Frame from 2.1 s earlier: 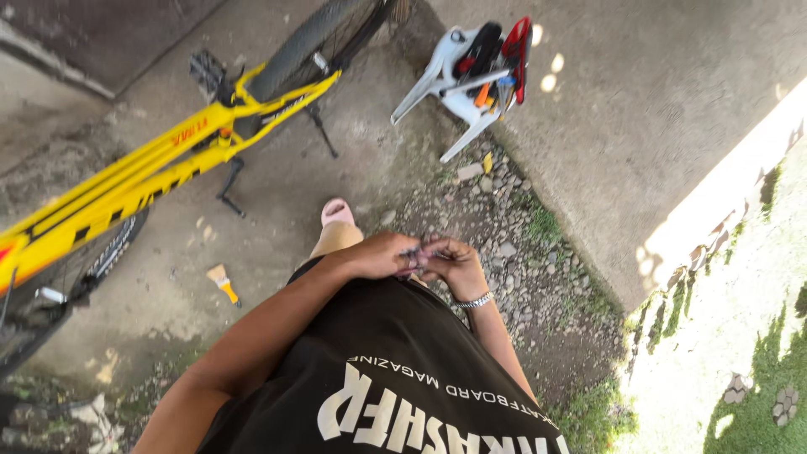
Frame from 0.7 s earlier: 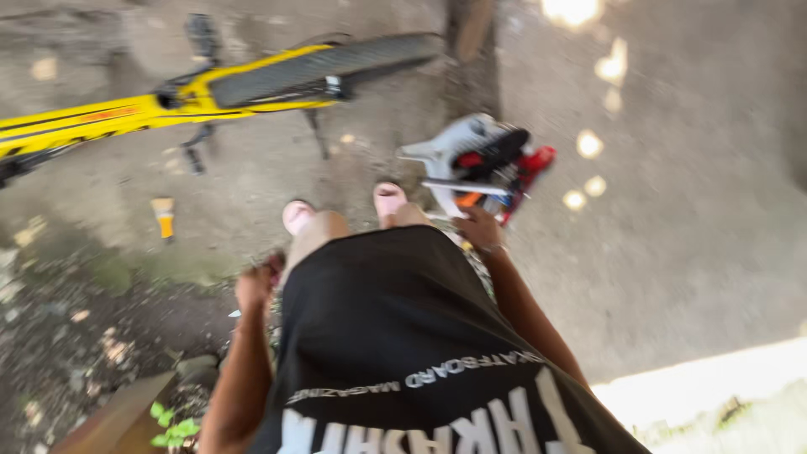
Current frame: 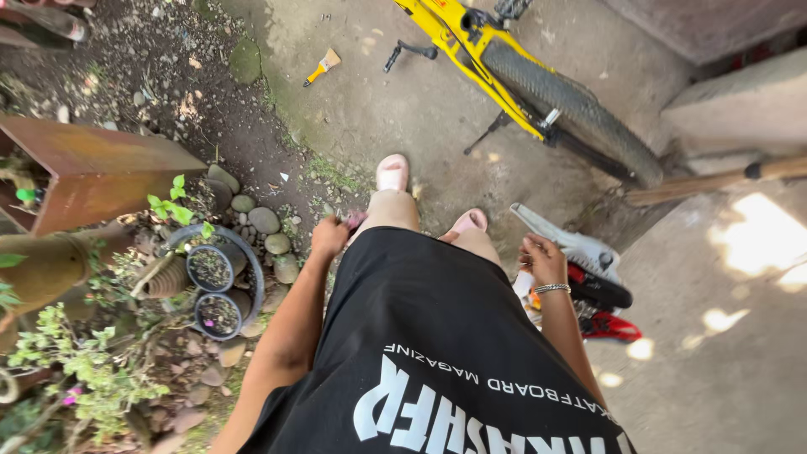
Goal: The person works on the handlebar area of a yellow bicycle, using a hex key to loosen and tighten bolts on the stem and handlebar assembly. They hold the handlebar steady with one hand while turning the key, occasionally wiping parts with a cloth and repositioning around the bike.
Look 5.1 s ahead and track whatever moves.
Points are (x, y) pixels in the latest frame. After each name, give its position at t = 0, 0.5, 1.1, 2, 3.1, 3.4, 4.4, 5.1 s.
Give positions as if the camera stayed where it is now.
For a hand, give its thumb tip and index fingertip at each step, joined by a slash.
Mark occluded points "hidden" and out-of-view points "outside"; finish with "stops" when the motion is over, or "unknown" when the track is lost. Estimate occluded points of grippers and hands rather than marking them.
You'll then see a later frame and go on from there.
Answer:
pink stained cloth: (353, 219) (315, 201) (277, 180) (283, 183) (347, 138) (339, 140) (340, 128) (336, 115)
silver hex key: hidden hidden (264, 167) (267, 170) (324, 122) (311, 121) (330, 119) (318, 113)
left hand: (356, 211)/(348, 215) (312, 190)/(313, 195) (283, 149)/(281, 173) (291, 155)/(297, 157) (343, 116)/(350, 115) (328, 118)/(328, 112) (339, 108)/(346, 114) (338, 111)/(344, 98)
right hand: (519, 226)/(519, 219) (489, 183)/(490, 179) (429, 139)/(436, 134) (420, 145)/(426, 141) (338, 120)/(337, 113) (338, 119)/(338, 123) (326, 128)/(318, 86) (335, 115)/(328, 83)

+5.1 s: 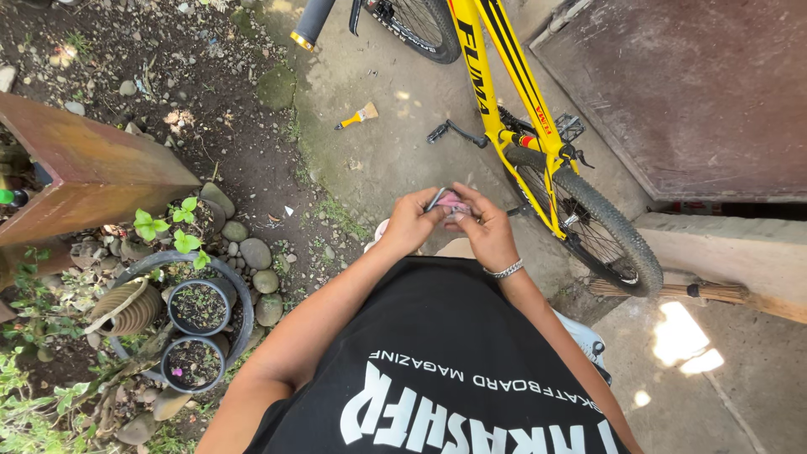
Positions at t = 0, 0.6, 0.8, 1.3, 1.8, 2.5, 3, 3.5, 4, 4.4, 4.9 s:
pink stained cloth: (451, 206) (449, 220) (396, 192) (344, 207) (309, 120) (317, 95) (327, 99) (330, 111) (348, 145) (325, 186) (316, 181)
silver hex key: (434, 199) (431, 203) (363, 181) (319, 212) (291, 120) (311, 104) (322, 105) (328, 112) hidden hidden hidden
left hand: (457, 204)/(464, 193) (450, 192)/(455, 191) (375, 172)/(386, 160) (332, 200)/(336, 199) (305, 111)/(307, 101) (320, 103)/(312, 96) (328, 109)/(321, 105) (329, 122)/(324, 116) (346, 136)/(347, 129) (325, 185)/(326, 180) (318, 161)/(324, 158)
right hand: (452, 206)/(449, 175) (450, 190)/(440, 175) (455, 141)/(451, 130) (377, 153)/(373, 147) (323, 108)/(323, 104) (363, 43)/(363, 26) (371, 46)/(372, 43) (349, 43)/(352, 43) (317, 88)/(313, 96) (332, 171)/(329, 174) (321, 167)/(315, 156)

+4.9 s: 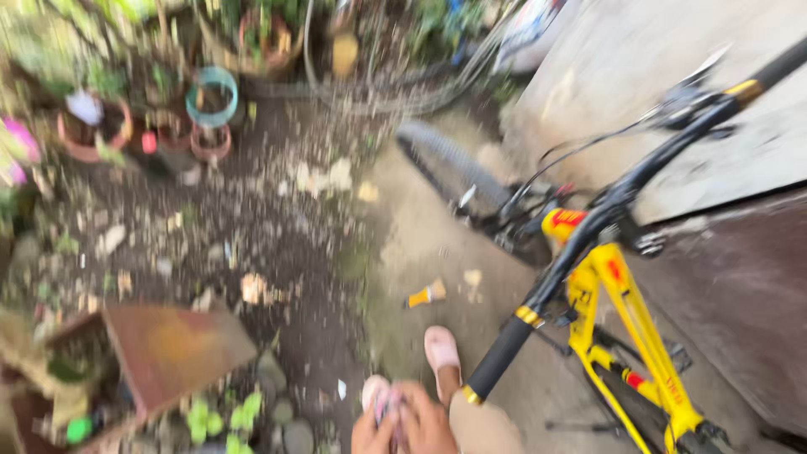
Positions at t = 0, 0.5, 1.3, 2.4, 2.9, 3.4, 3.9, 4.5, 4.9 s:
pink stained cloth: (393, 410) (353, 418) (411, 320) (443, 273) (436, 289) (434, 266) (508, 240) (512, 240) (505, 237)
silver hex key: hidden (331, 405) (381, 306) (449, 241) (472, 261) (473, 245) (543, 215) (559, 219) (547, 220)
small metal bolt: hidden hidden (483, 318) (506, 299) (492, 304) (491, 273) hidden hidden hidden
left hand: (398, 384)/(402, 375) (354, 393)/(370, 378) (395, 321)/(416, 297) (459, 262)/(456, 259) (480, 284)/(492, 277) (472, 263)/(483, 254) (551, 229)/(555, 220) (560, 237)/(561, 228) (548, 229)/(560, 220)
right hand: (402, 396)/(396, 382) (355, 450)/(347, 436) (497, 322)/(481, 306) (510, 310)/(516, 284) (489, 316)/(506, 288) (488, 296)/(497, 289) (548, 334)/(552, 314) (549, 329)/(561, 319) (550, 322)/(551, 305)

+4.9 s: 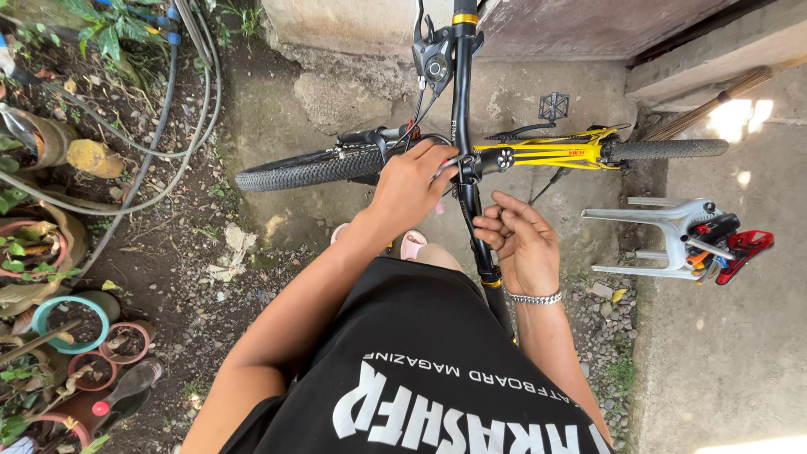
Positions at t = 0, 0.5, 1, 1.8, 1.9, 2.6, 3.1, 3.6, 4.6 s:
pink stained cloth: (438, 204) (456, 250) (442, 229) hidden hidden hidden hidden hidden hidden
silver hex key: (446, 165) (455, 210) (443, 193) (464, 181) (460, 184) (469, 185) (473, 196) (471, 189) (461, 169)
left hand: (453, 170)/(453, 156) (474, 223)/(469, 209) (456, 195)/(453, 186) (463, 191)/(454, 178) (463, 194)/(453, 181) (462, 195)/(458, 182) (457, 197)/(462, 184) (459, 200)/(462, 181) (460, 170)/(459, 158)
right hand: (508, 211)/(496, 198) (484, 213)/(494, 198) (490, 205)/(493, 193) (473, 210)/(488, 180) (474, 210)/(486, 180) (472, 208)/(480, 183) stops

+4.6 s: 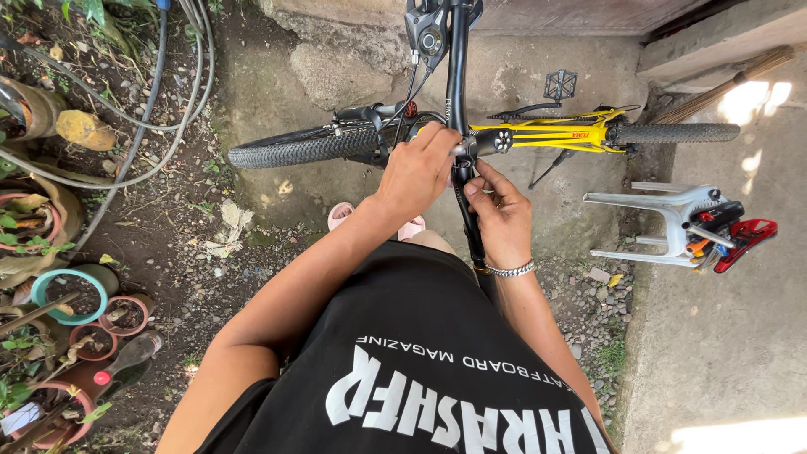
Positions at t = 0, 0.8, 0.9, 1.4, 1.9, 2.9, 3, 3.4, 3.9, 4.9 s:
pink stained cloth: hidden hidden hidden (432, 209) (438, 248) (423, 213) (424, 212) (423, 210) (426, 211) (484, 225)
silver hex key: (456, 150) (456, 148) (458, 149) (427, 150) (390, 152) (428, 179) (428, 178) (429, 178) (431, 177) (406, 194)
left hand: (455, 151)/(455, 138) (457, 150)/(458, 135) (455, 156)/(461, 132) (426, 164)/(444, 178) (410, 177)/(417, 159) (391, 180)/(399, 179) (389, 177)/(400, 179) (390, 178)/(401, 180) (399, 197)/(405, 179) (417, 153)/(421, 155)
right hand: (469, 189)/(475, 163) (468, 189)/(473, 163) (470, 187)/(474, 162) (438, 215)/(447, 194) (460, 227)/(445, 221) (440, 176)/(427, 177) (442, 176)/(430, 177) (444, 174)/(432, 176) (445, 175)/(432, 174) (496, 192)/(498, 189)

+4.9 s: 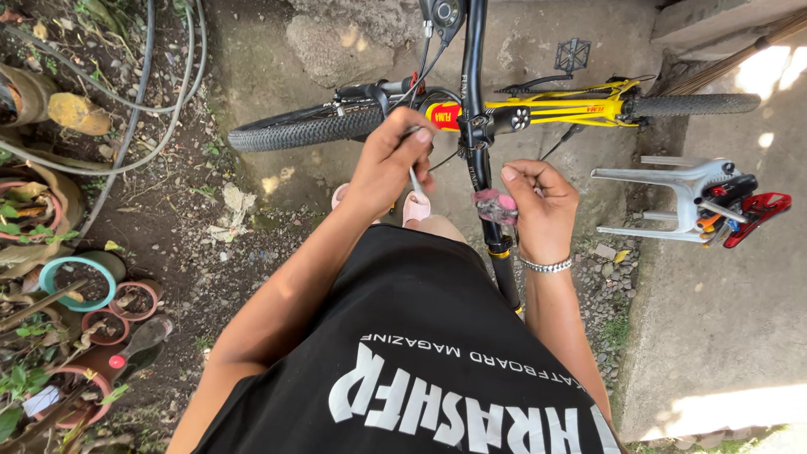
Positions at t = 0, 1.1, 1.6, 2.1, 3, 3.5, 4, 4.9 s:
pink stained cloth: (496, 207) (420, 291) (498, 313) (593, 341) hidden hidden hidden hidden
silver hex key: (415, 177) (378, 228) (519, 268) (617, 289) (684, 201) (713, 206) (715, 194) (698, 205)
left hand: (426, 133)/(430, 135) (388, 233)/(394, 236) (530, 282)/(533, 275) (625, 300)/(601, 290) (693, 207)/(691, 203) (722, 207)/(711, 207) (727, 193)/(717, 201) (706, 207)/(696, 210)
right hand: (508, 173)/(510, 169) (412, 250)/(404, 251) (511, 278)/(502, 261) (609, 313)/(605, 299) (696, 230)/(697, 229) (705, 202)/(704, 201) (678, 200)/(673, 201) (690, 198)/(688, 191)

